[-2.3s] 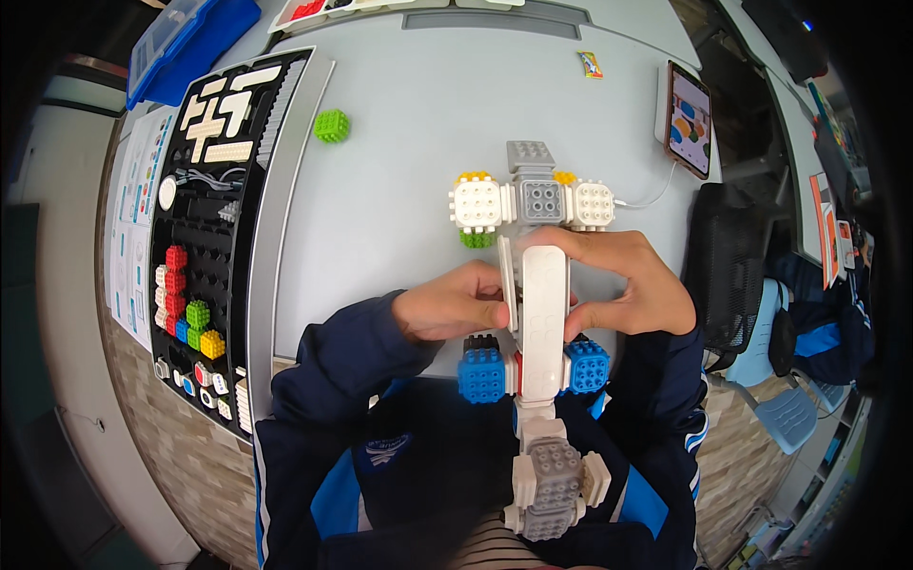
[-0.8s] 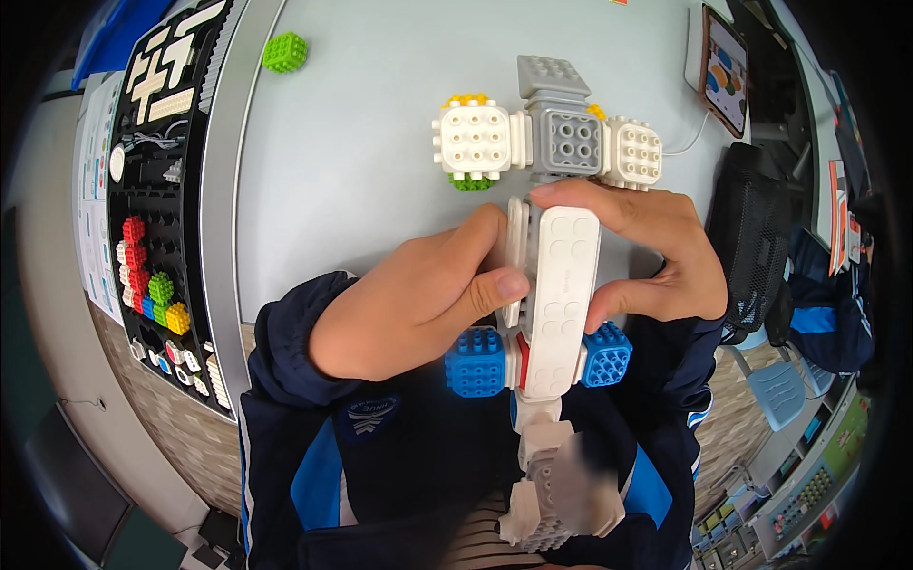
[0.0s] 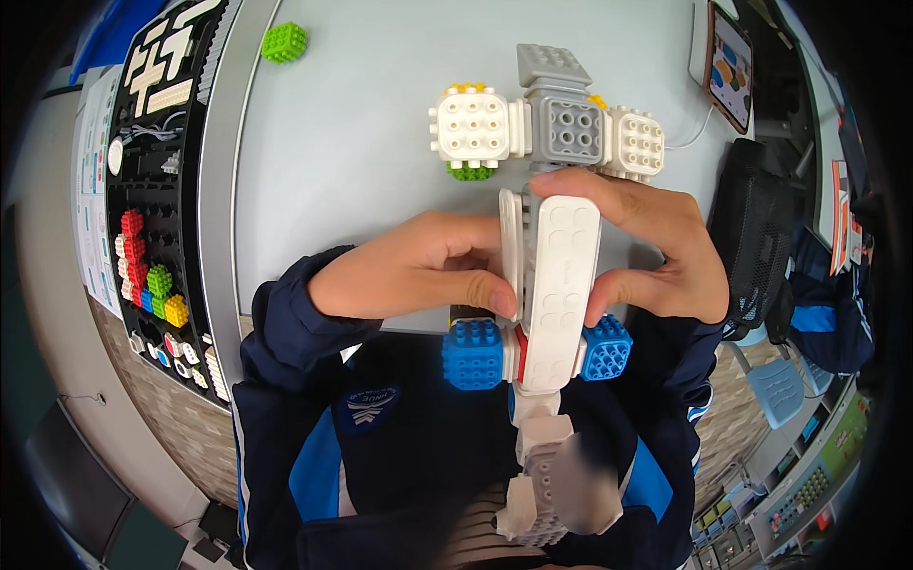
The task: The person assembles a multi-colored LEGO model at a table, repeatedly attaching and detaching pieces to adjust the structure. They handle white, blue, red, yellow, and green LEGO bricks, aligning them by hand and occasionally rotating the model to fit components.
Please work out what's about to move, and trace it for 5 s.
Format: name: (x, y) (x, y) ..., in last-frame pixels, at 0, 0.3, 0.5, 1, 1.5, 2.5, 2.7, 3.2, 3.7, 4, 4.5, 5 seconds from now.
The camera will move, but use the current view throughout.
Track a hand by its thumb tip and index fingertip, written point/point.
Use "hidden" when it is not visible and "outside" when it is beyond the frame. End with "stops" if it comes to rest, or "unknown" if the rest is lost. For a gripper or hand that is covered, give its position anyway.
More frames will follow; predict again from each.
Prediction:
multicolored block animal model: (548, 282) (548, 283) (549, 284) (549, 287) (548, 290) (548, 281) (550, 277) (551, 265) (570, 159) (549, 101) (549, 101) (539, 90)
short white plate: (511, 254) (512, 254) (513, 255) (514, 257) (512, 256) (505, 259) (508, 256) (507, 260) (516, 222) (517, 176) (486, 219) (465, 252)
long white plate: (561, 292) (561, 293) (562, 292) (560, 297) (557, 299) (553, 289) (558, 286) (555, 273) (581, 134) (559, 85) (559, 85) (549, 79)
left hand: (515, 304)/(538, 275) (512, 302)/(534, 282) (512, 259)/(514, 289) (510, 261)/(528, 273) (517, 258)/(499, 259) (511, 214)/(493, 233) (517, 210)/(498, 229) (515, 193)/(509, 227) (500, 130)/(509, 147) (499, 128)/(501, 144) (485, 201)/(464, 192) (297, 44)/(356, 41)
right hand: (584, 343)/(537, 185) (579, 333)/(533, 184) (586, 341)/(536, 187) (580, 332)/(534, 188) (581, 330)/(535, 189) (574, 331)/(540, 186) (575, 332)/(541, 185) (579, 293)/(542, 160) (590, 128)/(462, 69) unknown

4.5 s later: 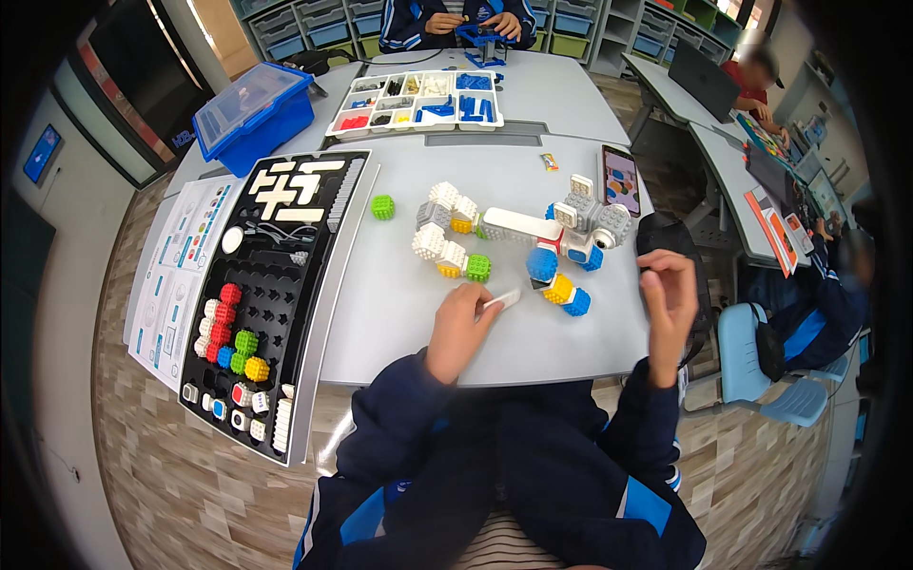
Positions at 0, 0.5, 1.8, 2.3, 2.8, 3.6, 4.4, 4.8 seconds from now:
multicolored block animal model: (519, 232) (517, 232) (540, 238) (545, 245) (543, 249) (541, 251) (528, 245) (532, 242)
short white plate: (501, 301) (486, 321) stops
long white plate: (522, 224) (520, 225) (546, 228) (553, 237) (552, 241) (547, 240) (535, 236) (538, 232)
left hand: (498, 304)/(485, 302) (395, 208)/(417, 216) (473, 221)/(472, 227) (479, 219)/(470, 228) (486, 224)/(480, 233) (487, 224)/(481, 230) (468, 213)/(453, 219) (465, 297)/(468, 280)
right hand: (642, 271)/(654, 255) (562, 256)/(576, 207) (594, 242)/(576, 225) (600, 250)/(583, 230) (599, 251)/(581, 237) (593, 251)/(573, 236) (580, 255)/(564, 225) (594, 290)/(612, 249)

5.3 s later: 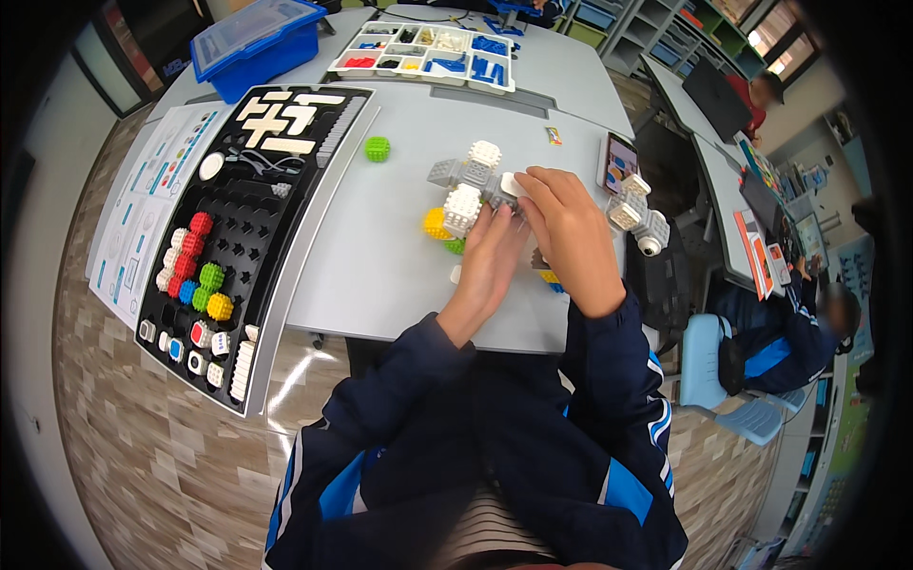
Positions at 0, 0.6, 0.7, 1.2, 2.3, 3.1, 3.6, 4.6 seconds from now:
long white plate: (519, 188) (530, 195) (529, 196) (523, 192) (524, 191) (523, 193) (529, 192) (534, 199)
right hand: (527, 206)/(525, 181) (519, 206)/(518, 183) (518, 211)/(516, 183) (524, 219)/(515, 185) (526, 200)/(518, 177) (528, 207)/(518, 182) (550, 230)/(541, 198) (542, 234)/(536, 195)

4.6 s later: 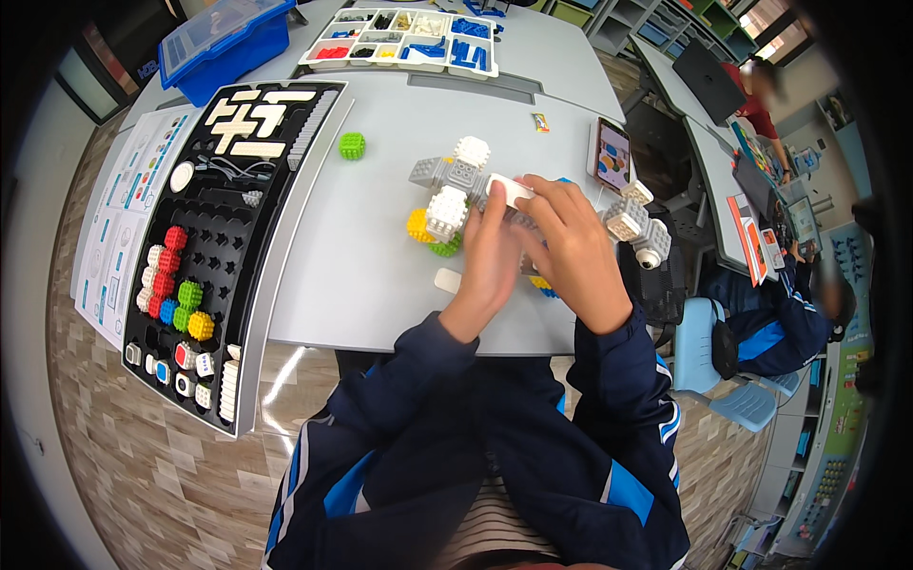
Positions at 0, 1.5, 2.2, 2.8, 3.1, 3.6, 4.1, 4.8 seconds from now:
multicolored block animal model: (522, 217) (503, 210) (506, 208) (507, 204) (515, 213) (514, 216) (517, 229) (520, 224)
long white plate: (522, 197) (508, 201) (511, 200) (504, 219) (604, 330) hidden hidden hidden
left hand: (496, 188)/(513, 179) (470, 139)/(487, 154) (467, 143)/(481, 158) (455, 146)/(474, 158) (436, 140)/(461, 146) (441, 216)/(456, 158) (443, 230)/(468, 180) (466, 225)/(471, 191)
right hand: (531, 235)/(524, 194) (497, 226)/(502, 181) (500, 225)/(502, 182) (521, 233)/(519, 203) (576, 301)/(582, 286) (560, 259)/(565, 185) (549, 259)/(544, 193) (552, 246)/(541, 189)

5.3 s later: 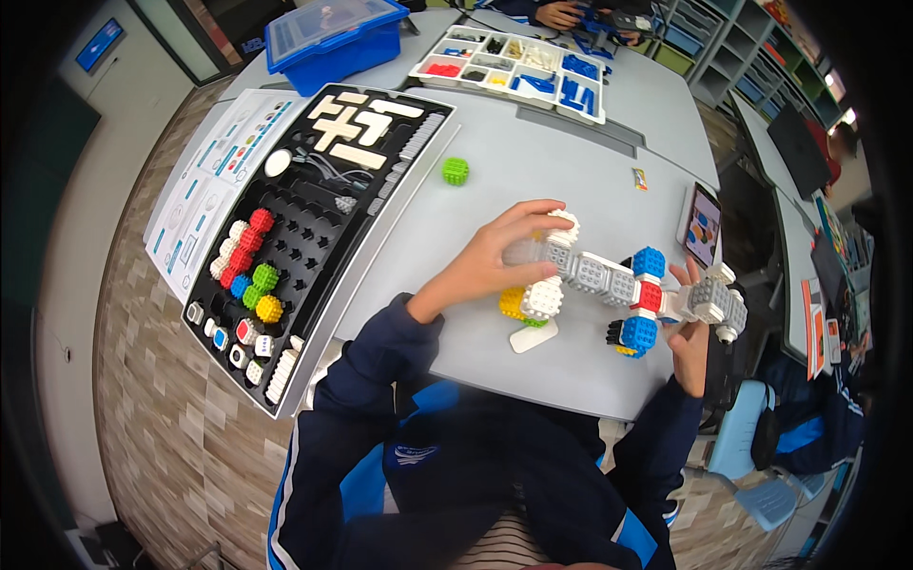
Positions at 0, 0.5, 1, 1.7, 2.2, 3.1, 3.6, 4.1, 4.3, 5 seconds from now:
long white plate: hidden (672, 406) (604, 270) (612, 271) (619, 274) stops
left hand: (550, 271)/(569, 231) (488, 361)/(492, 366) (604, 317)/(610, 292) (601, 300)/(589, 250) (603, 300)/(592, 249) (601, 281)/(603, 253) (605, 267)/(600, 252) (602, 268)/(599, 255) (601, 267)/(602, 251) (586, 263)/(608, 254)
right hand: (675, 340)/(690, 265) (672, 412)/(670, 381) (599, 292)/(602, 252) (616, 293)/(611, 257) (616, 298)/(610, 260) (628, 302)/(611, 267) (639, 327)/(658, 285) (629, 303)/(640, 281) (630, 293)/(635, 284) (619, 296)/(628, 290)

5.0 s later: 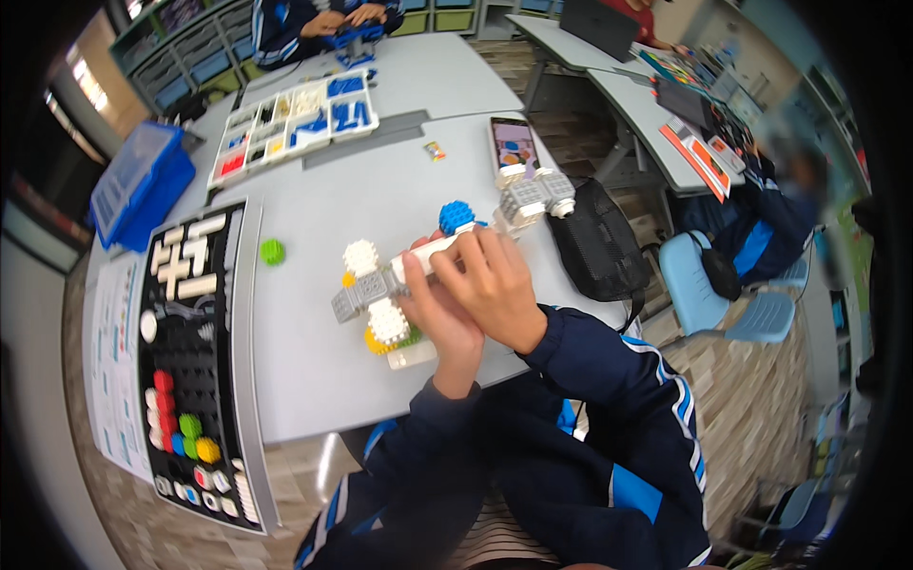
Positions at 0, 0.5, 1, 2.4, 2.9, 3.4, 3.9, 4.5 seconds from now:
multicolored block animal model: (431, 266) (433, 256) (432, 256) (432, 260) (430, 262) (430, 262) (424, 241) (428, 232)
left hand: (403, 263)/(423, 241) (396, 258)/(421, 244) (390, 255)/(416, 237) (406, 255)/(404, 236) (451, 320)/(448, 288) (342, 370)/(326, 351) (347, 240)/(336, 233) (380, 243)/(368, 242)
right hand: (452, 270)/(454, 260) (440, 266)/(443, 254) (420, 268)/(423, 250) (456, 287)/(442, 244) (495, 290)/(475, 266) (424, 359)/(419, 341) (414, 252)/(400, 236) (413, 256)/(410, 231)

